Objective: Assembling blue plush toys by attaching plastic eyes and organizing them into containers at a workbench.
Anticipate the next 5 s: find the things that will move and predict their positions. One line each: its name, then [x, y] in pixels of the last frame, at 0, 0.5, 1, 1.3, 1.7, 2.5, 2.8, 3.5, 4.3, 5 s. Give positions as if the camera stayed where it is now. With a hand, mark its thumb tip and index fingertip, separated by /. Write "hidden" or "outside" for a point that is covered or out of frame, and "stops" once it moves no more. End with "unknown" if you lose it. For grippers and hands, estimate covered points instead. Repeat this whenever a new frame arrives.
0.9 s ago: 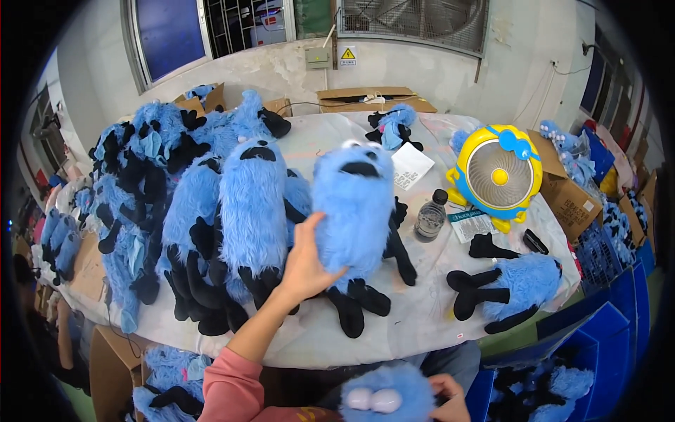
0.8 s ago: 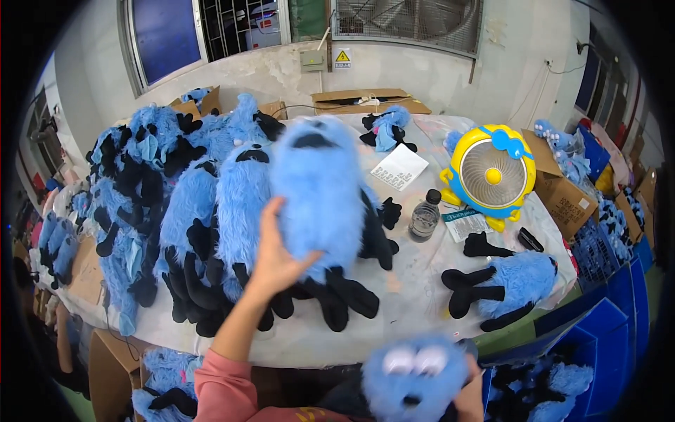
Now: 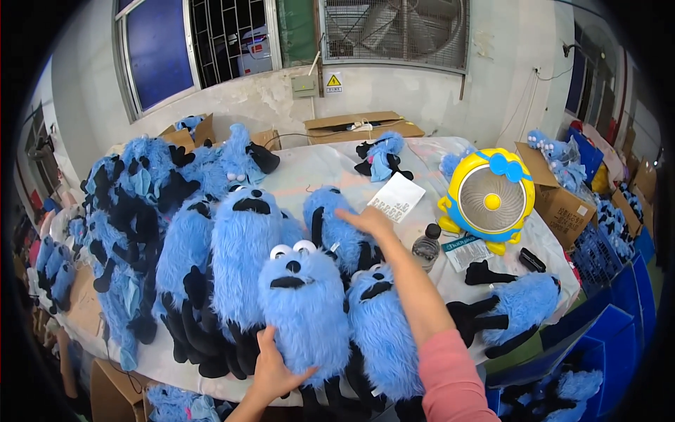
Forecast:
blue furry plush toy: [304, 311] [298, 320] [296, 319] [298, 317] [297, 325] stops
blue furry plush toy: [337, 225] [364, 202] [348, 204] [351, 205] [346, 215] [343, 226] [338, 217] [354, 222] stops
blue furry plush toy: [245, 253] [245, 253] [245, 253] [245, 253] [245, 253] [245, 253] [245, 253] [201, 272] [211, 284] [214, 269]
blue furry plush toy: [290, 232] [290, 232] [290, 232] [290, 232] [290, 232] [290, 232] [290, 232] [290, 232] [270, 237] [284, 233]
left hand: [313, 368]/[272, 327] [310, 376]/[268, 331] [307, 377]/[264, 333] [309, 376]/[268, 333] [301, 341]/[268, 306] [325, 264]/[338, 250] [315, 259]/[312, 235] [238, 310]/[185, 298] [243, 324]/[186, 317] [250, 309]/[196, 292]
right hand: [340, 215]/[361, 224] [362, 240]/[385, 224] [363, 243]/[385, 226] [365, 247]/[386, 231] [364, 250]/[384, 241] [360, 260]/[379, 244] [357, 252]/[375, 236] [289, 223]/[308, 224] [302, 258]/[301, 245] [313, 241]/[312, 231]

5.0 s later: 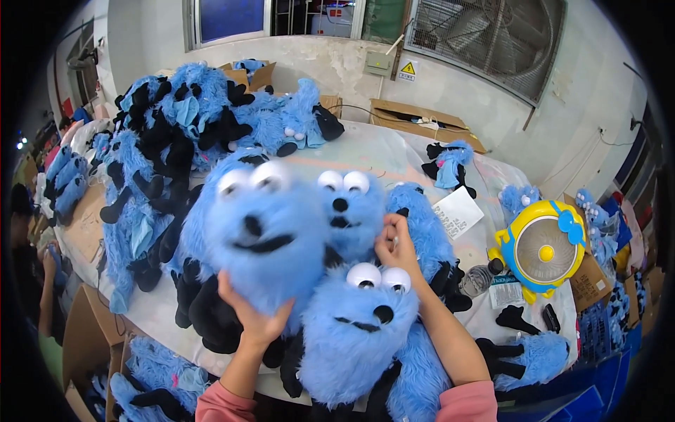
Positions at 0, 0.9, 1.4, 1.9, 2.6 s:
blue furry plush toy: [264, 238] [333, 193] stops
blue furry plush toy: [350, 217] [376, 188] hidden hidden hidden
blue furry plush toy: [208, 206] [212, 209] [216, 258] [252, 332] [265, 335]
blue furry plush toy: hidden hidden [168, 248] [213, 242] [186, 248]
left hand: [294, 295]/[233, 260] [218, 224]/[187, 188] [223, 288]/[184, 234] [230, 230]/[215, 197] [194, 269]/[153, 239]
right hand: [380, 237]/[381, 225] [367, 227]/[380, 216] [255, 234]/[281, 175] [307, 340]/[293, 263] [312, 343]/[300, 269]

